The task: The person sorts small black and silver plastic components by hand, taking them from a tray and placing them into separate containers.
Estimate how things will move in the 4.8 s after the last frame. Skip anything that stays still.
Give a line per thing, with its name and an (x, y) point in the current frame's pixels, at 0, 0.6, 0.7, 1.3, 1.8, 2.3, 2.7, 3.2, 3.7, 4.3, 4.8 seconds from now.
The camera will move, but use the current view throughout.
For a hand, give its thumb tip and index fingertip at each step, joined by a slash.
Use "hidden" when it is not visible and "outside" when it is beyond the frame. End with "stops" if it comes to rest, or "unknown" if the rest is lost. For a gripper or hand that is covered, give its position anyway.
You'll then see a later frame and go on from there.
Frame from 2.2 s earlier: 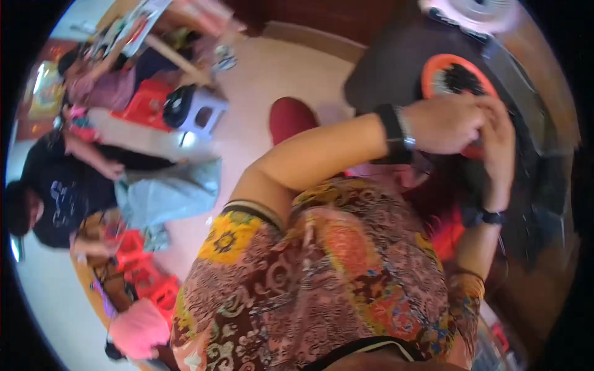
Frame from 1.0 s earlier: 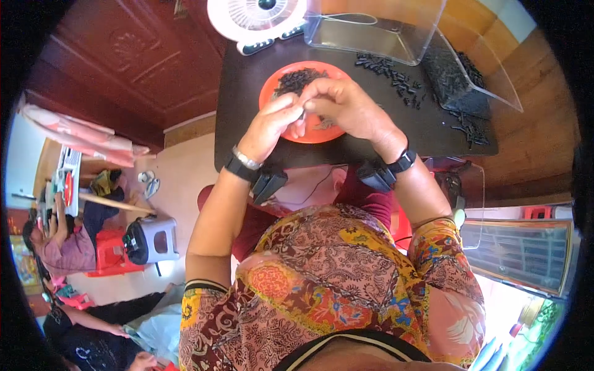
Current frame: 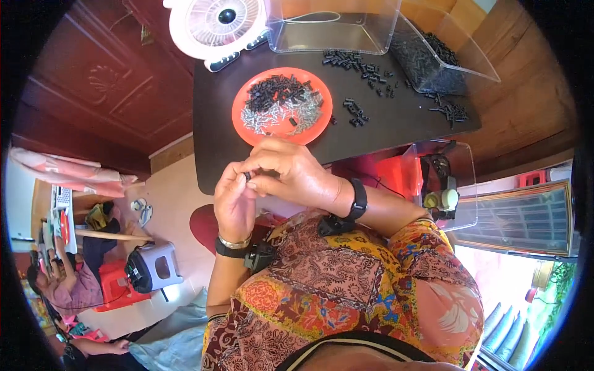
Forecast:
black plastic tube housing: (247, 175) (236, 174) (239, 174) (248, 173) (248, 162) (263, 149) (273, 146) (273, 156) (274, 160) (272, 164) hidden
small black plastic insert: hidden hidden hidden hidden hidden (279, 109) (274, 133) (273, 147) hidden hidden hidden
left hand: (237, 176)/(248, 169) (229, 174)/(240, 176) (232, 174)/(243, 176) (240, 173)/(252, 174) (241, 161)/(251, 163) (254, 148)/(266, 149) (265, 145)/(275, 151) (266, 150)/(274, 161) (266, 158)/(276, 163) (263, 165)/(274, 157) (238, 158)/(252, 156)
right hand: (255, 180)/(248, 169) (298, 106)/(297, 103) (293, 113)/(291, 110) (295, 99)/(296, 97) (294, 98)/(293, 96) (283, 105)/(276, 108) (280, 130)/(278, 132) (284, 144)/(276, 143) (281, 149)/(275, 148) (277, 171)/(271, 157) (411, 30)/(415, 19)

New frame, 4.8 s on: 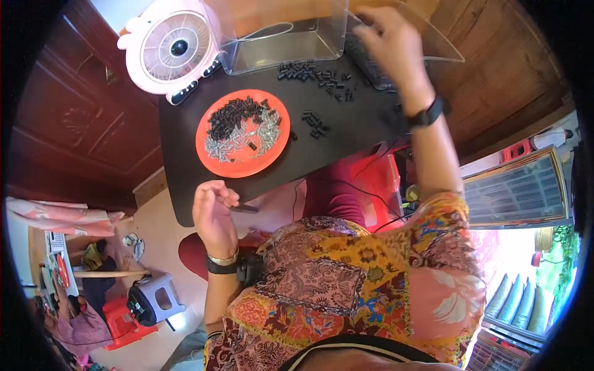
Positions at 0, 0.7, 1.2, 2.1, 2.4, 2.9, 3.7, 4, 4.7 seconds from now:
black plastic tube housing: hidden hidden (295, 102) (220, 156) (210, 179) (190, 188) (222, 164) (231, 149) (224, 179)
left hand: (206, 190)/(219, 185) (216, 189)/(226, 188) (220, 187)/(230, 185) (220, 165)/(213, 162) (214, 180)/(209, 173) (184, 191)/(194, 187) (215, 166)/(225, 165) (224, 150)/(234, 151) (217, 177)/(229, 174)
right hand: (358, 27)/(362, 15) (305, 111)/(305, 109) (296, 98)/(292, 100) (223, 149)/(220, 158) (219, 172)/(213, 177) (241, 131)/(240, 127) (233, 120)/(233, 125) (228, 129)/(228, 134) (232, 180)/(221, 169)

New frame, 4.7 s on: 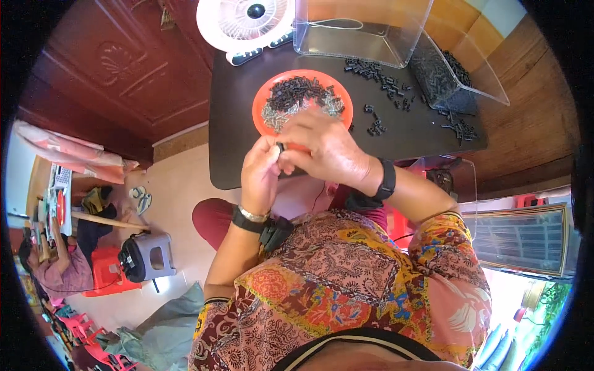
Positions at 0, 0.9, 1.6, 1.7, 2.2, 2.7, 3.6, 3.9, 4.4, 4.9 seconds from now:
black plastic tube housing: (280, 147) (270, 158) (290, 148) (292, 148) (280, 156) (275, 156) (273, 155) (282, 166) (280, 164) (285, 161)
small black plastic insert: hidden hidden (302, 123) (299, 127) (281, 148) (278, 134) (270, 151) hidden hidden hidden
left hand: (273, 143)/(285, 144) (263, 157)/(272, 159) (281, 146)/(291, 152) (283, 145)/(294, 150) (272, 155)/(282, 158) (270, 156)/(278, 159) (268, 160)/(275, 165) (274, 165)/(280, 174) (275, 165)/(283, 167) (277, 163)/(285, 164)
right hand: (289, 151)/(283, 136) (322, 81)/(320, 80) (307, 122)/(298, 118) (304, 124)/(295, 121) (289, 147)/(283, 143) (282, 143)/(275, 135) (279, 157)/(270, 153) (280, 158)/(276, 157) (284, 158)/(287, 151) (293, 171)/(288, 150)

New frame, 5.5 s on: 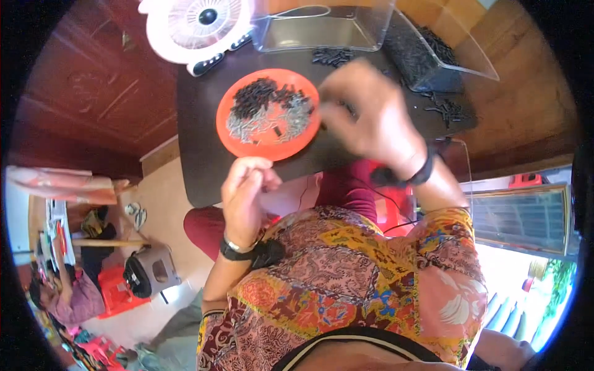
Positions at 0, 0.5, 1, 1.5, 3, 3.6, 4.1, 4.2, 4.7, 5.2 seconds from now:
black plastic tube housing: hidden hidden hidden (285, 138) (242, 167) (247, 157) (259, 157) (261, 163) (251, 175) (249, 176)
left hand: (256, 172)/(267, 166) (236, 169)/(245, 168) (244, 170)/(251, 170) (268, 153)/(283, 153) (239, 172)/(248, 172) (243, 161)/(251, 163) (254, 160)/(263, 166) (256, 166)/(264, 170) (246, 175)/(259, 173) (241, 176)/(253, 179)
right hand: (330, 108)/(332, 91) (385, 50)/(384, 41) (350, 103)/(355, 97) (286, 129)/(280, 132) (272, 130)/(268, 129) (269, 111)/(266, 107) (265, 150)/(266, 149) (267, 154)/(267, 153) (262, 178)/(251, 168) (279, 99)/(278, 98)

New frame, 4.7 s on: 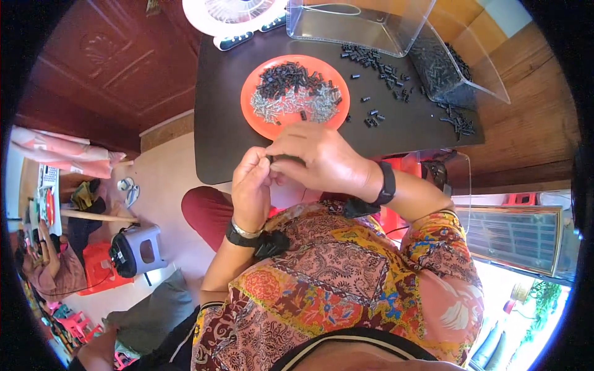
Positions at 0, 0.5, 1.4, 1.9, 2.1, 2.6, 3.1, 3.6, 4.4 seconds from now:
black plastic tube housing: (269, 159) (266, 160) (270, 143) (302, 132) (308, 136) (303, 143) (290, 130) (291, 138) (286, 139)
small black plastic insert: hidden hidden (295, 82) (308, 119) (310, 130) (303, 136) hidden hidden hidden
left hand: (263, 158)/(276, 158) (259, 159)/(269, 164) (262, 141)/(271, 147) (291, 125)/(304, 136) (298, 132)/(316, 128) (296, 140)/(305, 146) (279, 128)/(294, 122) (280, 138)/(292, 136) (272, 133)/(286, 124)
right hand: (281, 164)/(272, 151) (302, 88)/(301, 87) (301, 85)/(294, 82) (317, 118)/(307, 117) (319, 130)/(312, 129) (312, 138)/(308, 131) (297, 141)/(286, 121) (297, 148)/(285, 123) (292, 148)/(284, 133)

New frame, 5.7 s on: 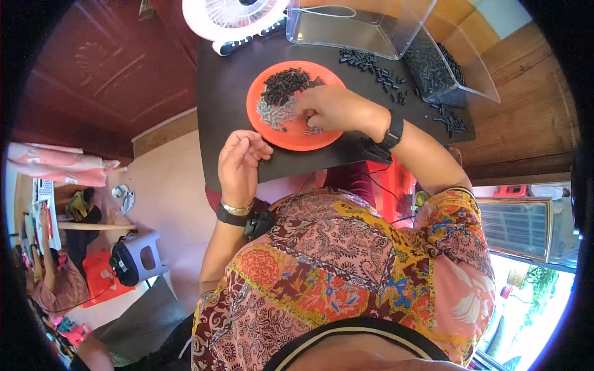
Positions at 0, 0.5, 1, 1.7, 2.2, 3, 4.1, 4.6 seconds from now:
black plastic tube housing: (309, 113) (303, 112) (292, 115) (245, 125) (257, 136) (299, 115) (292, 115) (292, 99)
left hand: (243, 138)/(255, 137) (280, 121)/(293, 123) (284, 116)/(292, 115) (238, 127)/(249, 130) (251, 136)/(261, 138) (296, 120)/(295, 114) (289, 115)/(294, 121) (283, 97)/(289, 102)
right hand: (313, 122)/(305, 117) (311, 113)/(303, 106) (301, 124)/(296, 112) (298, 113)/(293, 106) (300, 104)/(298, 102) (291, 101)/(300, 112) (304, 109)/(299, 102) (304, 106)/(297, 90)

